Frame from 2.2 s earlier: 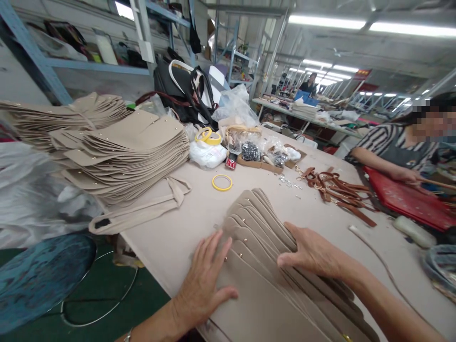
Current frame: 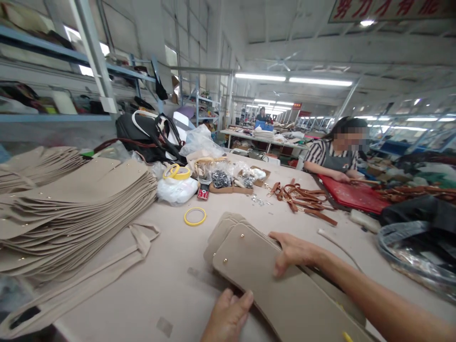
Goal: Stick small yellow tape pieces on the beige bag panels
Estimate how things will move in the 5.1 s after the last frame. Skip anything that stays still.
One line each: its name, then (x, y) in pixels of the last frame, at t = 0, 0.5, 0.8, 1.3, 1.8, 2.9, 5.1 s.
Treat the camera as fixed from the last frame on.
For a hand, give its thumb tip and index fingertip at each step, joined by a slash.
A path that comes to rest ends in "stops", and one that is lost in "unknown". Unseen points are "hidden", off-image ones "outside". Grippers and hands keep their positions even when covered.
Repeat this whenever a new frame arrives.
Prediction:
stack of beige bag panels: (274, 285) (266, 256) (274, 245) (267, 249) (268, 250) (263, 256) (254, 239)
left hand: (249, 292)/(247, 283) (271, 278)/(255, 250) (280, 229)/(279, 175) (267, 245)/(283, 222) (269, 256)/(288, 223) (274, 257)/(282, 225) (269, 256)/(281, 226)
right hand: (278, 275)/(265, 248) (295, 282)/(276, 237) (290, 244)/(281, 223) (336, 288)/(317, 283) unknown

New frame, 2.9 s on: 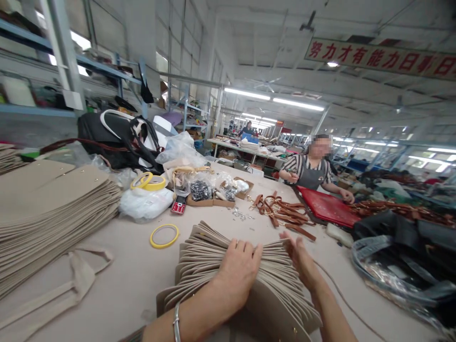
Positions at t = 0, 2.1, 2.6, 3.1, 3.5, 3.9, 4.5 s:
stack of beige bag panels: (239, 285) (229, 265) (229, 266) (227, 265) (236, 258) (237, 249) (242, 259)
left hand: (250, 286)/(261, 246) (245, 285)/(259, 246) (246, 286)/(260, 247) (250, 264)/(258, 250) (256, 256)/(257, 247) (249, 251)/(255, 228) (242, 250)/(246, 237)

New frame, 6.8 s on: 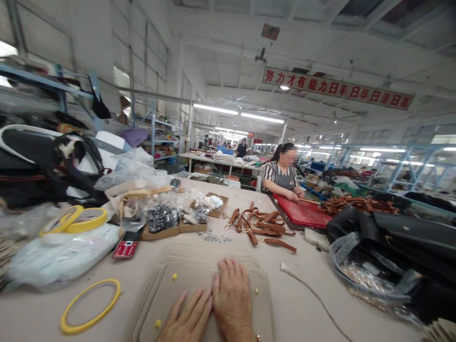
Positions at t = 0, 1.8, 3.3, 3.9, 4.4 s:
stack of beige bag panels: (203, 294) (210, 302) (204, 313) stops
thin yellow tape roll: (91, 305) (91, 305) (95, 295) outside outside
beige bag panel: hidden (204, 335) outside stops
right hand: (222, 272)/(221, 260) (251, 250)/(262, 246) outside outside unknown

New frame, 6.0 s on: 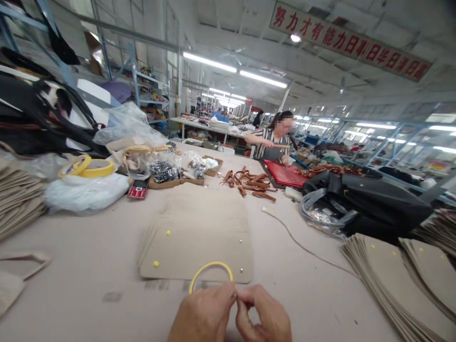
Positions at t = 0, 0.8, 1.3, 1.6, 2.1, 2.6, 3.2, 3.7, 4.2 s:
thin yellow tape roll: (212, 284) (217, 251) (214, 257) (214, 256) (214, 256) (217, 259) (218, 278) (216, 273) (222, 259)
beige bag panel: (197, 253) (197, 253) (197, 253) (197, 253) (197, 253) (196, 261) (197, 266) stops
small yellow tape piece: hidden (252, 262) (242, 272) (241, 270) (241, 271) hidden hidden hidden (234, 318)
left hand: (226, 298)/(233, 308) (233, 267)/(233, 273) (227, 273)/(226, 277) (226, 273)/(226, 277) (226, 274)/(225, 277) (227, 273)/(238, 261) (232, 293)/(235, 289) (230, 285)/(231, 291) (234, 274)/(234, 282)
right hand: (245, 300)/(235, 306) (250, 258)/(251, 266) (241, 268)/(243, 278) (240, 268)/(242, 271) (243, 270)/(243, 275) (243, 281)/(240, 285) (242, 293)/(235, 297) (241, 287)/(236, 289) (244, 257)/(246, 265)

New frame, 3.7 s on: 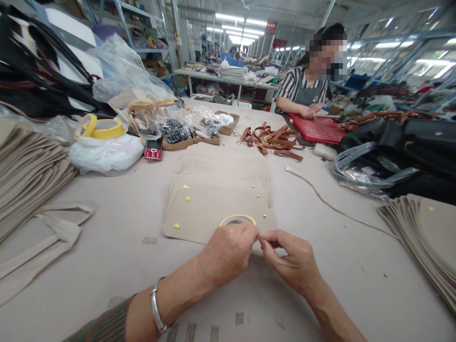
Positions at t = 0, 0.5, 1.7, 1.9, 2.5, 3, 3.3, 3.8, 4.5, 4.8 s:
thin yellow tape roll: (238, 228) (243, 216) (238, 215) (237, 214) (234, 212) (232, 228) (231, 234) (225, 207) stops
beige bag panel: (219, 219) (219, 219) (219, 219) (219, 219) (215, 231) (213, 238) stops
small yellow tape piece: hidden (266, 219) (263, 217) (264, 216) (263, 223) (263, 233) (263, 240) stops
left hand: (253, 239)/(255, 244) (258, 230)/(257, 236) (251, 231)/(250, 234) (251, 231)/(250, 233) (245, 224)/(255, 220) (249, 243)/(257, 222) (247, 247)/(249, 252) (240, 221)/(239, 223) (236, 224)/(237, 228) (236, 223)/(238, 228)
right hand: (265, 242)/(260, 243) (267, 215)/(269, 222) (264, 213)/(268, 211) (266, 217)/(266, 222) (262, 225)/(261, 231) (259, 241)/(248, 238) (259, 250)/(251, 252) (262, 218)/(263, 224) (258, 224)/(257, 229) (262, 221)/(262, 220)

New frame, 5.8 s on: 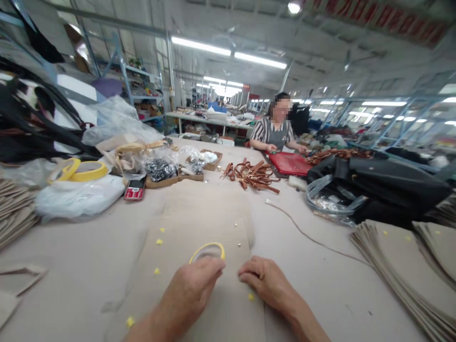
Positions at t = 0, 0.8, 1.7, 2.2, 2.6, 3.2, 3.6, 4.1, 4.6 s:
thin yellow tape roll: (207, 257) (214, 265) (219, 244) (221, 249) (221, 249) (217, 244) (214, 252) (216, 253) (214, 243)
beige bag panel: (192, 309) (197, 325) stops
small yellow tape piece: hidden hidden (249, 243) (240, 249) (243, 248) (240, 260) (238, 269) stops
left hand: (219, 270)/(228, 269) (231, 281)/(234, 256) (235, 258)/(233, 265) (235, 266)/(232, 268) (234, 267)/(232, 269) (223, 258)/(231, 260) (226, 259)/(232, 240) (231, 263)/(232, 261) (229, 253)/(228, 257)
right hand: (244, 274)/(240, 280) (239, 279)/(228, 275) (248, 242)/(248, 249) (242, 247)/(240, 253) (246, 247)/(246, 252) (243, 253)/(242, 260) (244, 254)/(239, 250) (241, 263)/(234, 265) (243, 246)/(244, 250)

